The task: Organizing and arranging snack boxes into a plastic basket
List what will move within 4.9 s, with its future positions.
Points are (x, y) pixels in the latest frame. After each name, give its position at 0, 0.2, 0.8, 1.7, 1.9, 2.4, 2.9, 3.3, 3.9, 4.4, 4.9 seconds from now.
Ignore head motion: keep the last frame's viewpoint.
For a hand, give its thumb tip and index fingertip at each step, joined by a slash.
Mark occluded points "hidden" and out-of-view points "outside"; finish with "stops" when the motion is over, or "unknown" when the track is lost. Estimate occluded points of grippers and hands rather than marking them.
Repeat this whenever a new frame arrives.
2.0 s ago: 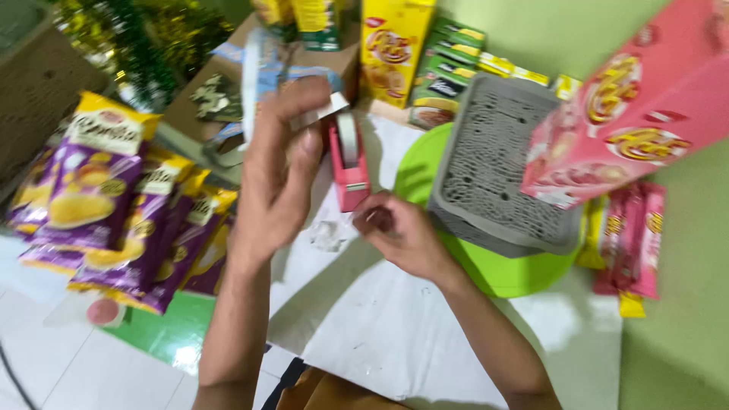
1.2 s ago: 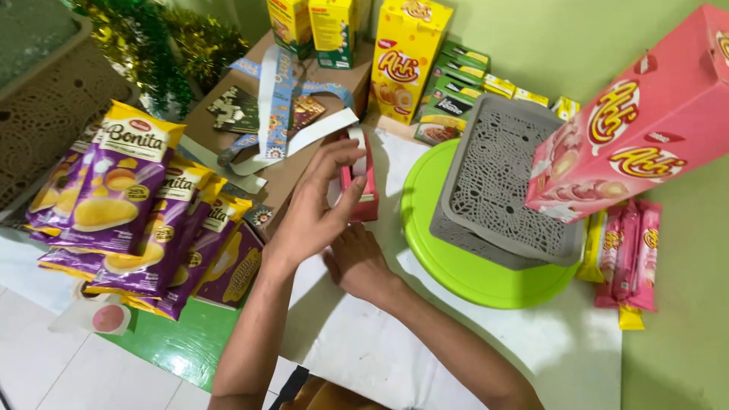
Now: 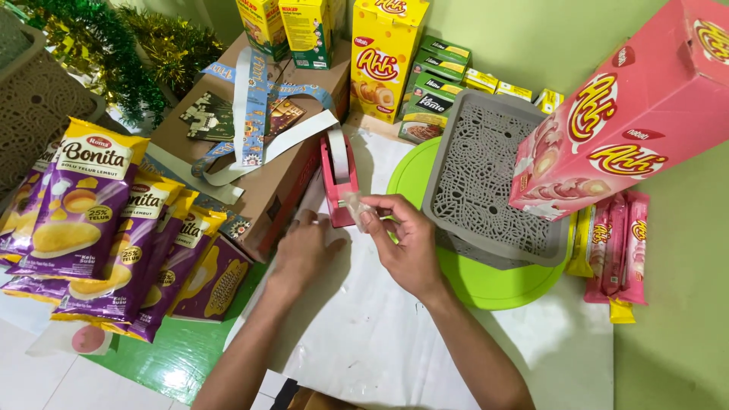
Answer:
crumpled clear tape wad: (354, 208) (355, 208) (350, 212) (355, 212) (354, 214) (332, 222) (316, 208) (322, 208) (349, 196) (329, 208) (370, 158)
left hand: (346, 248)/(332, 227) (335, 243)/(327, 233) (331, 235)/(324, 232) (336, 253)/(329, 242) (333, 250)/(326, 245) (326, 249)/(327, 247) (317, 240)/(319, 233) (314, 229)/(309, 225) (340, 215)/(359, 214) (283, 158)/(346, 111) (349, 129)/(358, 89)
right hand: (365, 215)/(363, 199) (364, 216)/(361, 199) (360, 218)/(354, 203) (365, 219)/(360, 203) (364, 220)/(359, 205) (338, 226)/(332, 211) (322, 209)/(319, 198) (331, 208)/(328, 197) (361, 209)/(359, 187) (348, 211)/(336, 204) (392, 173)/(382, 134)

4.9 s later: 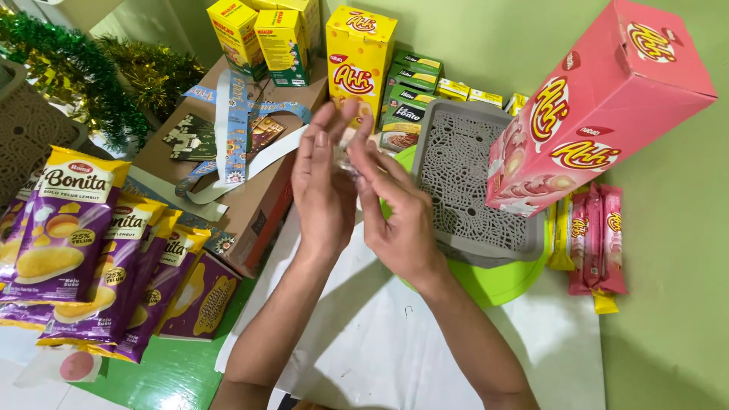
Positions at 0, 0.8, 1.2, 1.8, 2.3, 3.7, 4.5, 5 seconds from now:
crumpled clear tape wad: (346, 166) (410, 206) (410, 208) (451, 204) (443, 237) (418, 181) (374, 235) (474, 146)
left hand: (323, 140)/(331, 102) (417, 216)/(408, 162) (416, 218)/(415, 191) (438, 253)/(466, 246) (418, 275)/(448, 271) (338, 151)/(404, 121) (314, 164)/(395, 127) (380, 183)/(418, 174)
right hand: (367, 179)/(353, 143) (530, 180)/(431, 117) (538, 187)/(450, 116) (521, 205)/(457, 131) (586, 207)/(498, 115) (435, 197)/(435, 162) (390, 245)/(374, 228) (473, 160)/(472, 143)

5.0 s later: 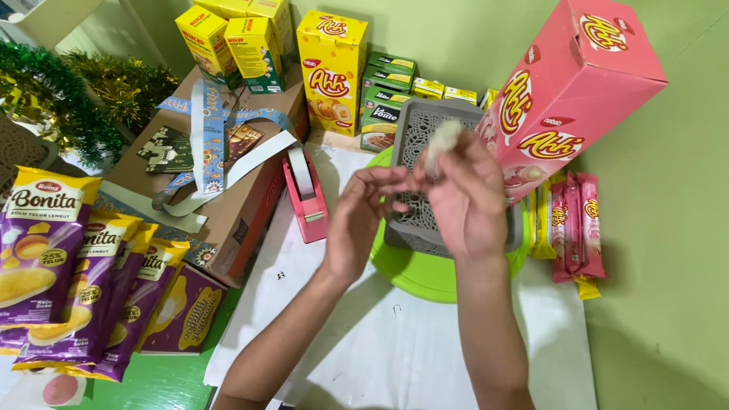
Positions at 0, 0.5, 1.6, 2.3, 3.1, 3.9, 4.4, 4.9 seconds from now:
crumpled clear tape wad: (442, 142) hidden (314, 27) (263, 80) (262, 83) hidden hidden hidden
left hand: (356, 184)/(394, 174) (423, 251)/(463, 265) (444, 281)/(451, 298) (452, 324)/(451, 299) (426, 296)/(386, 318) (308, 255)/(311, 294) (263, 196)/(298, 218) (299, 193)/(306, 207)

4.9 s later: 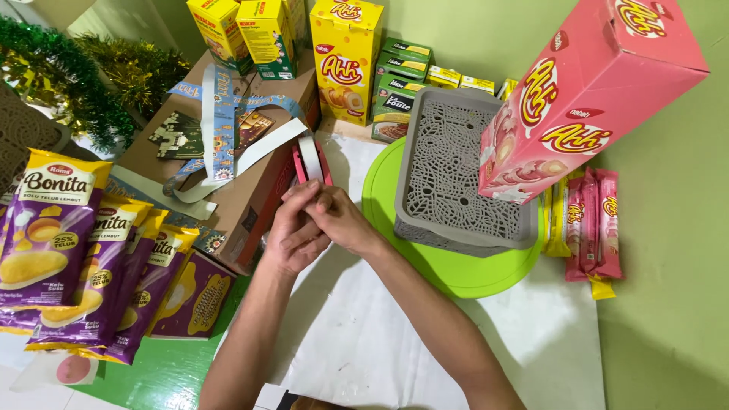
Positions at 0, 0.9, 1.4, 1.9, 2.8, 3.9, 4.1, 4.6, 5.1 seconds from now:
gray plastic basket: (467, 173) (467, 173) (467, 173) (467, 173) (467, 173) (467, 173) (467, 173) (467, 173) (481, 192)
left hand: (310, 183)/(318, 198) (315, 184)/(312, 161) (313, 196)/(301, 176) (269, 183)/(285, 169) (284, 183)/(292, 174) (363, 166)/(362, 154) (381, 181)/(379, 154) (457, 112)/(418, 97) (478, 125)/(435, 87)
right hand: (289, 194)/(295, 202) (307, 192)/(298, 205) (310, 206)/(309, 209) (297, 208)/(317, 175) (301, 226)/(327, 193) (503, 308)/(502, 281) (512, 303)/(510, 278) (552, 188)/(606, 133) (494, 179)/(535, 131)

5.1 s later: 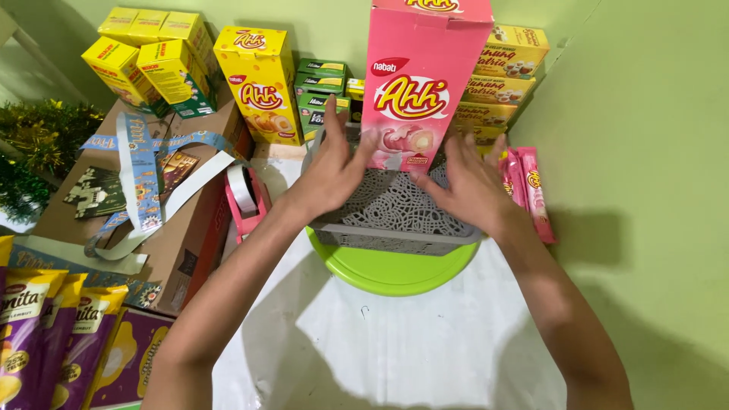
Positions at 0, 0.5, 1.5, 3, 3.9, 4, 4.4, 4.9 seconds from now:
gray plastic basket: (395, 192) (394, 191) (388, 189) (384, 185) (387, 170) stops
tall pink Ahh snack box: (417, 82) (411, 81) (409, 71) (427, 71) (456, 79) (456, 76) (449, 71) (447, 79)
left hand: (376, 132)/(337, 102) (398, 202)/(359, 144) (391, 208)/(365, 139) (351, 190)/(343, 93) (416, 190)/(393, 131) (415, 189)/(393, 134) stops
right hand: (413, 177)/(441, 126) (401, 194)/(424, 152) (417, 211)/(415, 175) (488, 217)/(483, 211) (458, 210)/(444, 178) (459, 206)/(448, 179) (463, 188)/(454, 172) (454, 153)/(442, 161)

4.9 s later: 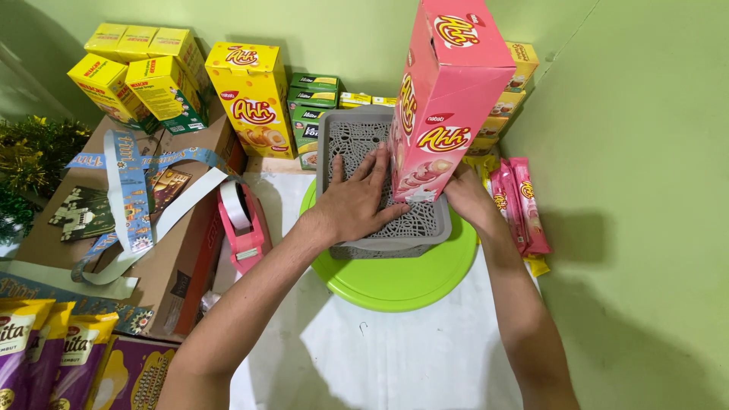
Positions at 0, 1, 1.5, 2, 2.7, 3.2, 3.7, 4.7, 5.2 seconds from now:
gray plastic basket: (383, 182) (384, 182) (383, 182) (386, 188) (391, 196) stops
tall pink Ahh snack box: (445, 100) (444, 99) (446, 99) (450, 105) (455, 109) stops
left hand: (411, 207)/(384, 150) (412, 206)/(385, 149) (412, 207)/(384, 149) (417, 214)/(387, 156) (428, 219)/(390, 162) (428, 219)/(391, 163) (427, 219)/(390, 163) (440, 234)/(391, 162) (441, 231)/(392, 163)
right hand: (448, 165)/(436, 172) (440, 163)/(431, 175) (441, 170)/(436, 184) (439, 169)/(435, 187) (446, 163)/(437, 181) (450, 163)/(438, 182) (453, 171)/(441, 197) (474, 237)/(441, 212) (474, 246)/(440, 212)

